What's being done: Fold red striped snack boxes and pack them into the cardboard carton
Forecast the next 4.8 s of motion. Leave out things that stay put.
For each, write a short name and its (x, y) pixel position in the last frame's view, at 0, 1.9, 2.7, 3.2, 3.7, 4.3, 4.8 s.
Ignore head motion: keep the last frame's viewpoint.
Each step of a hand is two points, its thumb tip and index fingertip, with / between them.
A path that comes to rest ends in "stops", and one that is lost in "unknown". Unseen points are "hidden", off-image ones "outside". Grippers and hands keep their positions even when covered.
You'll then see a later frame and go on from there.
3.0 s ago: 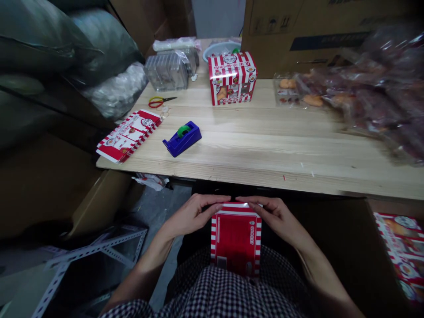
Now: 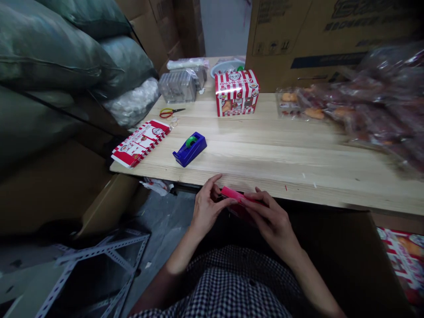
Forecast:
red striped snack box: (141, 141) (141, 141) (125, 127) (239, 207) (254, 208) (238, 221) (239, 226)
left hand: (237, 200)/(224, 177) (228, 175)/(230, 157) (119, 138)/(121, 137) (229, 212)/(224, 192) (246, 215)/(247, 206) (224, 196)/(219, 178) (224, 194)/(225, 189)

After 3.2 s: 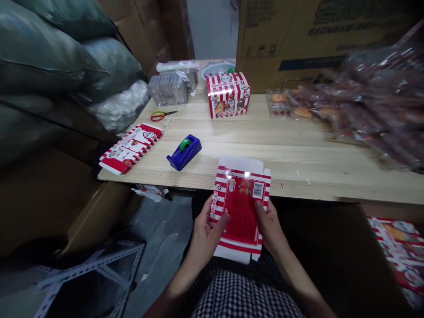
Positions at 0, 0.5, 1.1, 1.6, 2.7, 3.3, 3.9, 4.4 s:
red striped snack box: (239, 208) (253, 208) (239, 222) (240, 227) (244, 229) (247, 230) stops
left hand: (229, 214)/(223, 194) (246, 217)/(246, 207) (223, 198)/(216, 180) (222, 197)/(223, 191) (230, 193)/(228, 184) (233, 199)/(238, 198) (237, 197)/(240, 193) (236, 198)/(239, 196)
right hand: (255, 198)/(250, 190) (257, 201)/(259, 193) (249, 214)/(248, 199) (252, 217)/(248, 202) (258, 197)/(256, 182) (261, 200)/(260, 199) (259, 199)/(251, 195) (258, 197)/(247, 195)

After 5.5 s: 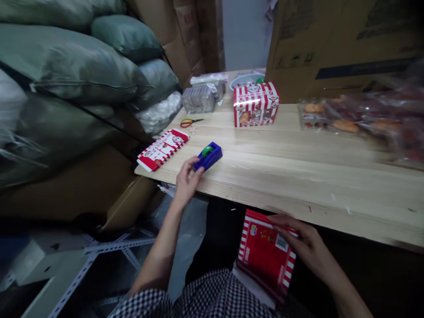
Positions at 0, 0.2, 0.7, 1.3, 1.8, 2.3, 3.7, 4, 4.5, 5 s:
red striped snack box: (266, 254) (264, 257) (264, 261) (251, 246) (250, 252) (259, 239) (252, 171) (248, 171) (244, 174) (250, 218)
clear wrapped snack tray: hidden hidden hidden hidden hidden hidden (372, 144) (268, 229) (190, 215) (192, 213)
left hand: (205, 170)/(203, 162) (196, 158)/(193, 161) (193, 163)/(193, 165) (240, 218)/(240, 206) (248, 228)/(226, 200) (246, 223)/(245, 211) (251, 179)/(250, 164) (253, 211)/(256, 186) (171, 206)/(171, 193) (179, 200)/(179, 186)
right hand: (276, 227)/(267, 220) (276, 232)/(268, 227) (274, 235)/(268, 229) (260, 232)/(257, 225) (260, 242)/(248, 226) (289, 220)/(282, 203) outside (267, 191)/(267, 196) (250, 190)/(227, 165) (251, 241)/(228, 198)

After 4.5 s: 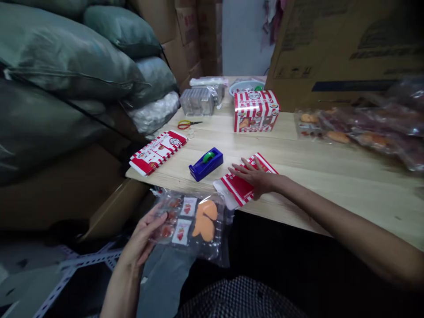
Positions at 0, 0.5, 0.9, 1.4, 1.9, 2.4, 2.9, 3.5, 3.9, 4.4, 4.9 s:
red striped snack box: (246, 181) (258, 229) (254, 255) (256, 263) (255, 257) (255, 261) (261, 263) (257, 252) (265, 238) (297, 197) (272, 258)
clear wrapped snack tray: (190, 224) (193, 223) (197, 227) (199, 229) (193, 227) (203, 238) (206, 236) (225, 231) (251, 216) (291, 193) (270, 237)
left hand: (170, 215)/(169, 200) (180, 208)/(178, 192) (186, 213)/(181, 197) (182, 213)/(179, 199) (172, 221)/(165, 204) (185, 228)/(191, 210) (186, 225)/(193, 209) (208, 226)/(215, 224) (247, 241)/(244, 210) (273, 190)/(280, 180) unknown
right hand: (251, 197)/(229, 171) (256, 252)/(234, 207) (247, 281)/(236, 227) (244, 284)/(239, 233) (241, 276)/(245, 229) (243, 282)/(245, 233) (247, 275)/(248, 232) (243, 268)/(249, 228) (248, 248)/(278, 216) (349, 203)/(334, 173) (306, 237)/(291, 213)

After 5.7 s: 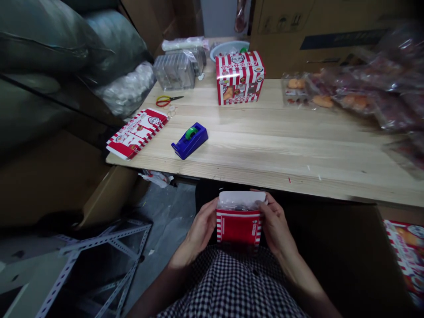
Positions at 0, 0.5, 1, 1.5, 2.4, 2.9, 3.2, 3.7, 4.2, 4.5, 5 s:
left hand: (219, 201)/(226, 202) (222, 206)/(220, 201) (223, 205)/(221, 200) (227, 209)/(230, 201) (228, 209)/(235, 201) (227, 206)/(232, 201) (229, 206)/(235, 203) (232, 197)/(238, 194) (228, 221)/(238, 204) (224, 216)/(234, 205) (209, 180)/(215, 170)
right hand: (257, 200)/(255, 192) (268, 206)/(269, 205) (272, 203)/(263, 194) (253, 207)/(254, 207) (262, 207)/(254, 204) (256, 208)/(245, 204) (257, 210)/(248, 209) (251, 199)/(244, 195) (255, 214)/(245, 206) (254, 222)/(243, 208) (257, 209)/(250, 206)

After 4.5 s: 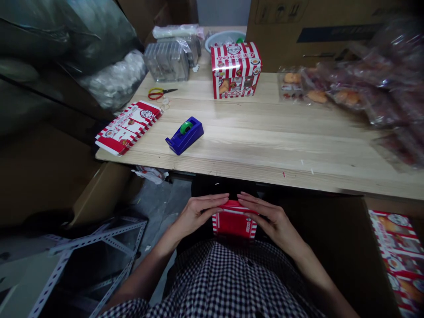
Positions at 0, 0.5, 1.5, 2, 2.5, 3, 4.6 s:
red striped snack box: (235, 222) (239, 219) (235, 222) (236, 215) (230, 212) (232, 216) hidden
left hand: (220, 211)/(229, 199) (205, 175)/(211, 165) (169, 147)/(169, 151) (227, 209)/(207, 179) (224, 204)/(208, 187) (228, 208)/(225, 193) unknown
right hand: (249, 216)/(239, 202) (252, 203)/(246, 201) (244, 206)/(242, 206) (242, 212)/(243, 201) (237, 217)/(230, 199) (243, 213)/(234, 204) unknown

